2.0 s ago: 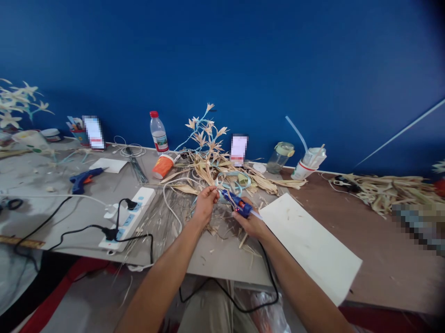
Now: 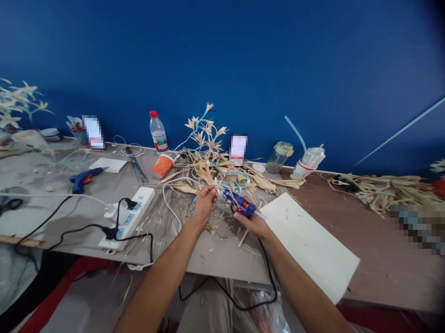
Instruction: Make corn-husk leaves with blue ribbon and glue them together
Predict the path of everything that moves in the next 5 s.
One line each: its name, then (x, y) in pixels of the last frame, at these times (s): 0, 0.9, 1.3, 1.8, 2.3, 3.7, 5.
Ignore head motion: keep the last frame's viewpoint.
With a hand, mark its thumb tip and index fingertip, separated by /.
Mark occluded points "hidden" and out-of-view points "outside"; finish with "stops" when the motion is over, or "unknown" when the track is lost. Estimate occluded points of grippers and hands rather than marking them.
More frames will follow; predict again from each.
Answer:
dark blue hot glue gun: (241, 203) (292, 221) (296, 228) stops
left hand: (217, 189)/(217, 189) (218, 192)/(218, 191) (221, 192)/(220, 191) (223, 193)/(224, 193) (224, 193)/(225, 194) (227, 195)/(226, 195) (227, 195)/(224, 196)
right hand: (236, 213)/(238, 204) (290, 228)/(296, 225) (263, 204)/(259, 201) (225, 193)/(225, 193) (226, 192)/(226, 192) (226, 195)/(226, 194) (230, 194)/(229, 190)

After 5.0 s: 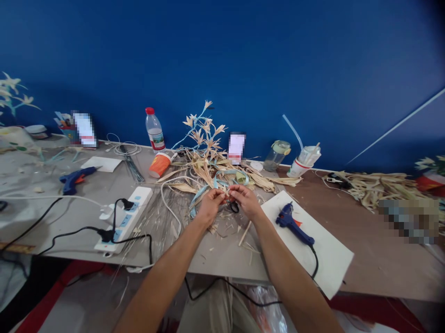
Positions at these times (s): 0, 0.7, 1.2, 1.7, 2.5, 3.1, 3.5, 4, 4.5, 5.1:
black-handled scissors: (232, 203) (232, 203) (232, 203) (232, 203) (232, 203) (232, 203) (232, 203) (232, 203) (237, 200) (240, 196)
left hand: (227, 194)/(224, 195) (226, 195)/(225, 195) (227, 195)/(227, 196) (226, 195)/(224, 197) (225, 192)/(223, 196) (217, 186)/(217, 189) (213, 183)/(211, 186) (219, 188)/(215, 187) stops
right hand: (230, 192)/(229, 189) (230, 192)/(230, 194) (230, 193)/(231, 195) (231, 192)/(232, 194) (238, 185)/(234, 190) (248, 184)/(244, 182) (241, 188)/(236, 187) (236, 195)/(234, 192) (243, 197)/(240, 196) (243, 195)/(241, 192)

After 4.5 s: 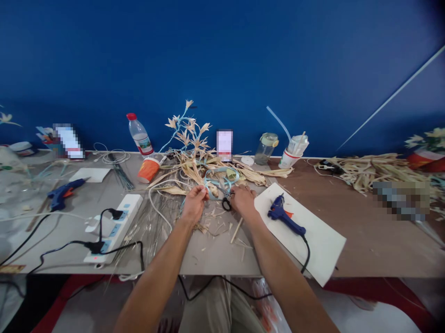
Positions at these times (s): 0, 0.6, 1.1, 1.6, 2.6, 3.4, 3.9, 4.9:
black-handled scissors: (227, 198) (228, 195) (237, 187) (238, 188) (242, 192) (242, 192) (236, 190) (237, 185)
pale wide corn-husk piece: (215, 191) (215, 191) (215, 191) (222, 188) (220, 176) (216, 178) (211, 180) (215, 185)
right hand: (234, 195)/(231, 193) (233, 193)/(231, 190) (243, 185)/(242, 178) (226, 189)/(223, 185) (224, 189)/(219, 180) (218, 194)/(215, 180) (236, 184)/(235, 178) (238, 189)/(238, 185)

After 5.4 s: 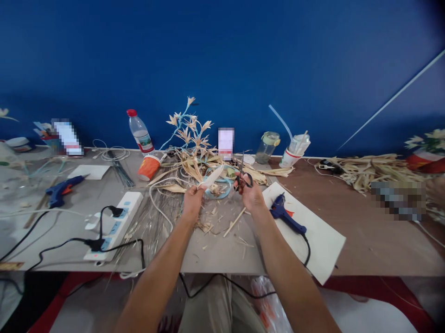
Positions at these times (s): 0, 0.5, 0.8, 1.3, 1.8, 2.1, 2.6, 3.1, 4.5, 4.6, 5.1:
black-handled scissors: (242, 177) (227, 190) (226, 194) (223, 194) (241, 177) (238, 178) (251, 176) (250, 176) (246, 176) stops
pale wide corn-husk piece: (212, 177) (207, 175) (212, 176) (212, 176) (219, 179) (225, 185) (237, 180) (236, 180) (231, 184) stops
left hand: (206, 187)/(204, 191) (202, 184)/(200, 189) (204, 185)/(202, 190) (206, 186)/(205, 192) (209, 187)/(206, 195) (217, 192)/(215, 198) (218, 207)/(214, 208) (213, 199)/(211, 204) (218, 192)/(217, 191) (218, 192)/(217, 194) (221, 196)/(216, 200)
right hand: (244, 175)/(236, 174) (224, 194)/(220, 188) (222, 198)/(217, 191) (219, 201)/(214, 193) (235, 179)/(235, 173) (230, 182)/(235, 175) (246, 176)/(252, 173) (245, 176)/(252, 173) (240, 177)/(246, 174) stops

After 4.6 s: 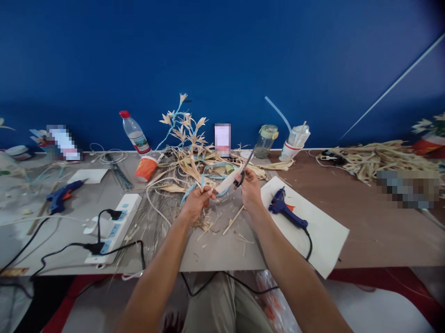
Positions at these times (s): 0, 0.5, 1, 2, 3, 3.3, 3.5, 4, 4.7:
black-handled scissors: (242, 173) (241, 172) (239, 173) hidden (241, 174) (232, 187) (235, 189) (232, 193) (225, 193)
pale wide corn-husk piece: (228, 181) (227, 182) (225, 183) (227, 182) (213, 176) (207, 173) (208, 175) (207, 175) (214, 179)
left hand: (215, 190)/(214, 192) (218, 194)/(214, 199) (219, 193)/(218, 192) (218, 193)/(213, 199) (207, 187)/(201, 194) (201, 185)/(194, 192) (201, 185)/(194, 192) (200, 185)/(193, 192) (207, 189)/(198, 195)

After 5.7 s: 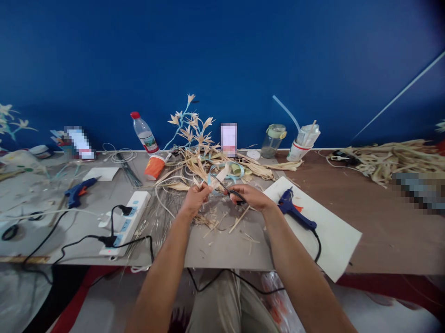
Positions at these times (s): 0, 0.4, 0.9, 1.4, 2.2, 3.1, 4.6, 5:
black-handled scissors: (230, 191) (232, 192) (237, 177) (237, 178) (231, 181) (215, 196) (214, 195) hidden
pale wide corn-husk piece: (220, 177) (215, 185) (219, 184) (225, 187) (222, 191) (204, 183) (200, 182) (218, 186)
left hand: (214, 188)/(206, 194) (213, 188)/(207, 194) (218, 188)/(212, 195) (224, 195)/(220, 198) (223, 194)/(220, 196) (204, 181)/(198, 183) (203, 181)/(201, 184) (215, 187)/(214, 191)
right hand: (228, 196)/(224, 195) (230, 199)/(225, 195) (230, 182)/(231, 174) (230, 182)/(233, 175) (226, 188)/(227, 178) (213, 203)/(213, 193) (213, 202)/(211, 198) unknown

